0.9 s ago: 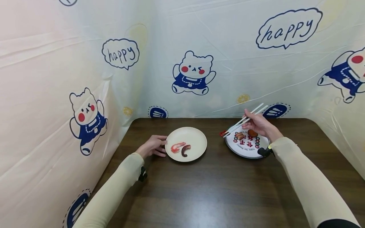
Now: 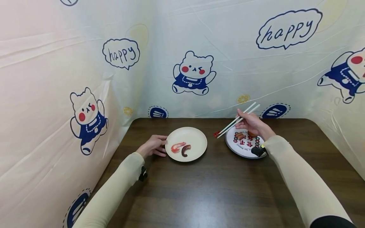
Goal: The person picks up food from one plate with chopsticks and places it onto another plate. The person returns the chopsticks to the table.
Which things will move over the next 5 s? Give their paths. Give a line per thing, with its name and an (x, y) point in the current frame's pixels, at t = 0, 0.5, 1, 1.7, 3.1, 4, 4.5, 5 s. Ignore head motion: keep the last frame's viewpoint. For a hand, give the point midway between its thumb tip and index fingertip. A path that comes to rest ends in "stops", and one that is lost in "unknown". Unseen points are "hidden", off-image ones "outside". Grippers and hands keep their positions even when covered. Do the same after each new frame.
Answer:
pair of white chopsticks: (238, 120) (233, 120) (229, 120) (224, 122) (216, 126) (214, 127) stops
dark red meat piece: (217, 134) (213, 135) (209, 136) (204, 137) (196, 141) (195, 144) stops
right hand: (233, 114) (228, 114) (223, 115) (219, 117) (209, 122) (206, 123) stops

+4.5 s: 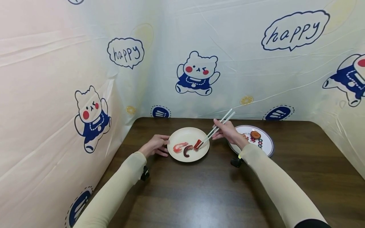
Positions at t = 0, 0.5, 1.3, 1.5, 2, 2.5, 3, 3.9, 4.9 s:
pair of white chopsticks: (216, 129) (215, 129) (217, 130) (218, 129) (219, 129) (220, 129) (222, 128) (227, 128) (235, 127)
right hand: (208, 124) (207, 124) (209, 125) (211, 124) (213, 123) (213, 124) (214, 122) (221, 122) (230, 121)

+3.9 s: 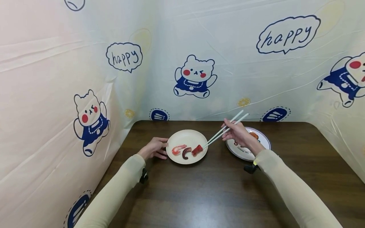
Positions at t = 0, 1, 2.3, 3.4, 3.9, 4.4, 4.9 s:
pair of white chopsticks: (225, 129) (233, 129) (247, 129) (259, 131) (266, 131) (271, 133) (275, 133)
right hand: (218, 123) (227, 123) (241, 123) (252, 125) (260, 126) (266, 126) (270, 127)

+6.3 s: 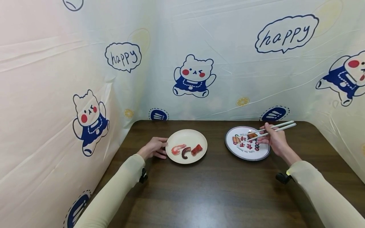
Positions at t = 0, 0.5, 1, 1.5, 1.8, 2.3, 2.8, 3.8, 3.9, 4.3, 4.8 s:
pair of white chopsticks: (269, 130) (268, 130) (266, 130) (267, 130) (267, 130) (268, 130) (269, 128) (265, 123) (264, 123) (263, 120) (260, 120)
striped pork belly piece: (237, 140) (236, 141) (236, 141) (236, 141) (236, 141) (236, 141) (239, 138) (238, 134) (238, 133) (237, 132) (234, 132)
right hand: (259, 126) (258, 126) (257, 126) (257, 127) (258, 127) (259, 127) (261, 124) (259, 119) (258, 118) (257, 116) (254, 116)

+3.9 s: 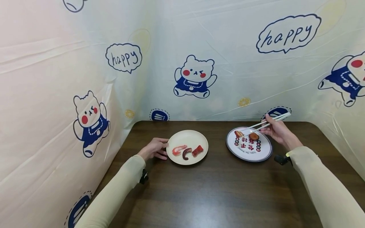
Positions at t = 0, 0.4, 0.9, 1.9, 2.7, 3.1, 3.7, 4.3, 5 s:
pair of white chopsticks: (266, 124) (264, 121) (261, 121) (254, 120) (246, 121) (241, 121) (235, 121) (231, 122) (224, 124)
striped pork belly piece: (239, 134) (238, 133) (235, 132) (230, 132) (222, 133) (218, 133) (213, 133) (208, 135) (203, 136)
right hand: (260, 119) (258, 117) (255, 116) (249, 115) (241, 115) (237, 115) (231, 115) (226, 116) (220, 118)

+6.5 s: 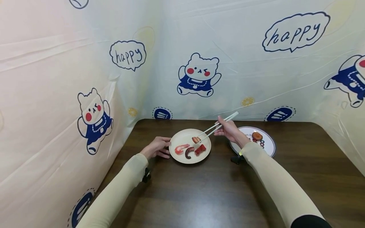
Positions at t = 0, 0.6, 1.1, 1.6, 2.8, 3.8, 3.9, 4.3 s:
pair of white chopsticks: (217, 127) (211, 128) (207, 129) (205, 129) (203, 130) (209, 127) (210, 127) (214, 128)
striped pork belly piece: (196, 140) (190, 140) (187, 140) (184, 140) stops
right hand: (212, 121) (206, 122) (203, 122) (200, 123) (197, 123) (204, 121) (205, 121) (209, 121)

